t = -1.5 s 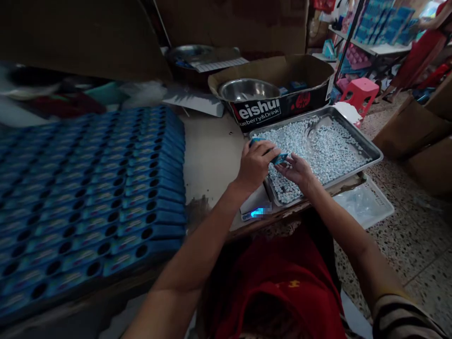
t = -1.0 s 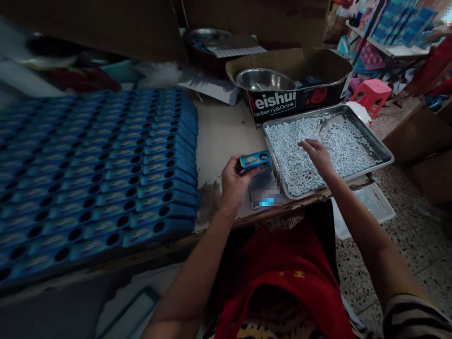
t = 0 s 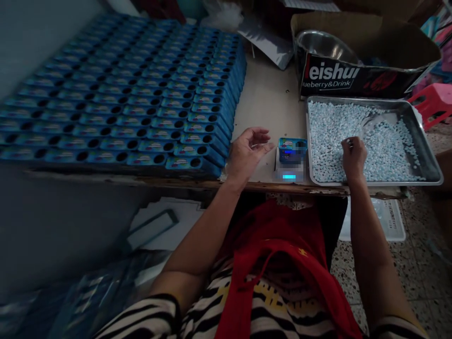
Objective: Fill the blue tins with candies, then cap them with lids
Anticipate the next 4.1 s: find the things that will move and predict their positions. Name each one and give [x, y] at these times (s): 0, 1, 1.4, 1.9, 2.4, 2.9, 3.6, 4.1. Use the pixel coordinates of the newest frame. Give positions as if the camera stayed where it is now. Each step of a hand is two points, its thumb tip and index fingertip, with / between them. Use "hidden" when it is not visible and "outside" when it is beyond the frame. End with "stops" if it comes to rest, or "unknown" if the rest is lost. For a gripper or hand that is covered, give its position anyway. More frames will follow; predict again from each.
blue candy tin: [292, 146] [319, 140] [332, 135] [290, 147] [291, 147] [291, 147] [292, 147] [316, 140]
left hand: [274, 146]/[267, 133] [309, 143]/[318, 135] [319, 137]/[331, 131] [293, 157]/[283, 144] [255, 148]/[247, 137] [256, 148]/[251, 137] [295, 156]/[289, 141] [299, 144]/[313, 136]
right hand: [343, 142]/[344, 144] [341, 136]/[335, 141] [337, 140]/[333, 141] [328, 136]/[332, 140] [342, 149]/[349, 154] [337, 146]/[342, 145] [333, 139]/[336, 134] [331, 129]/[326, 136]

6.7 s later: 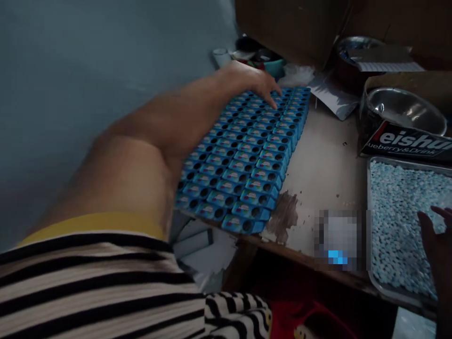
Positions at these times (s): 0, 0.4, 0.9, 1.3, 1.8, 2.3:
small digital scale: [340, 237] [340, 237] [340, 237] [340, 237] [340, 237] [335, 223]
right hand: [422, 213]/[430, 204] [430, 208]/[430, 202] [332, 261]/[329, 247] [326, 255]/[323, 246] [372, 251]/[377, 233] [314, 227]/[345, 205]

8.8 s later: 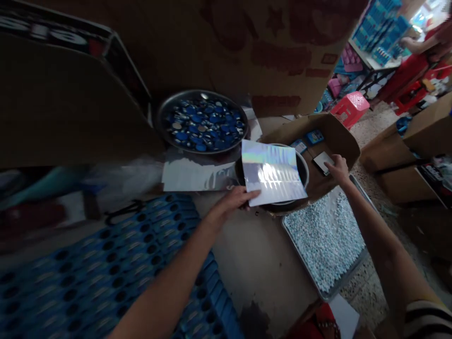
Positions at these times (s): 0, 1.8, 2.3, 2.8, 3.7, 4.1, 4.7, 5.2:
metal bowl of blue lids: [202, 122] [239, 304] [256, 268] [258, 268] stops
left hand: [267, 192]/[259, 199] outside/[222, 338] [251, 313]/[245, 299] unknown

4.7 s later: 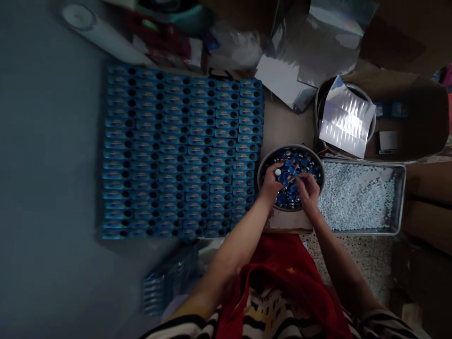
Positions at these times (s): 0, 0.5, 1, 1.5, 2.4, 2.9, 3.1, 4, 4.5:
handful of blue lids: [282, 174] [283, 176] [292, 172] [279, 183] [276, 176] [276, 178] [282, 175] [201, 202] [210, 238]
left hand: [286, 164]/[288, 163] [286, 164]/[288, 159] [290, 161]/[294, 158] [291, 177]/[288, 173] [279, 171]/[279, 163] [284, 172]/[284, 163] [289, 172]/[289, 162] [198, 193]/[207, 188] [210, 224]/[212, 226]
right hand: [297, 179]/[295, 180] [304, 176]/[306, 172] [308, 181]/[311, 179] [307, 201]/[308, 200] unknown

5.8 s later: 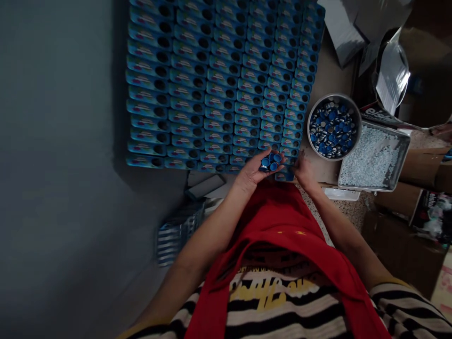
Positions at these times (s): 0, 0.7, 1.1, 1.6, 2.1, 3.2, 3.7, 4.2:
handful of blue lids: [270, 162] [276, 160] [271, 158] hidden hidden [273, 159] [274, 159] [280, 160]
left hand: [271, 149]/[275, 152] [278, 147]/[282, 146] [271, 149]/[280, 145] unknown
right hand: [292, 168]/[293, 164] [288, 153]/[288, 153] [295, 160]/[295, 158] [287, 151]/[280, 146] [278, 147]/[277, 147] [300, 140]/[297, 139] [297, 151]/[299, 146] [289, 145]/[286, 144]

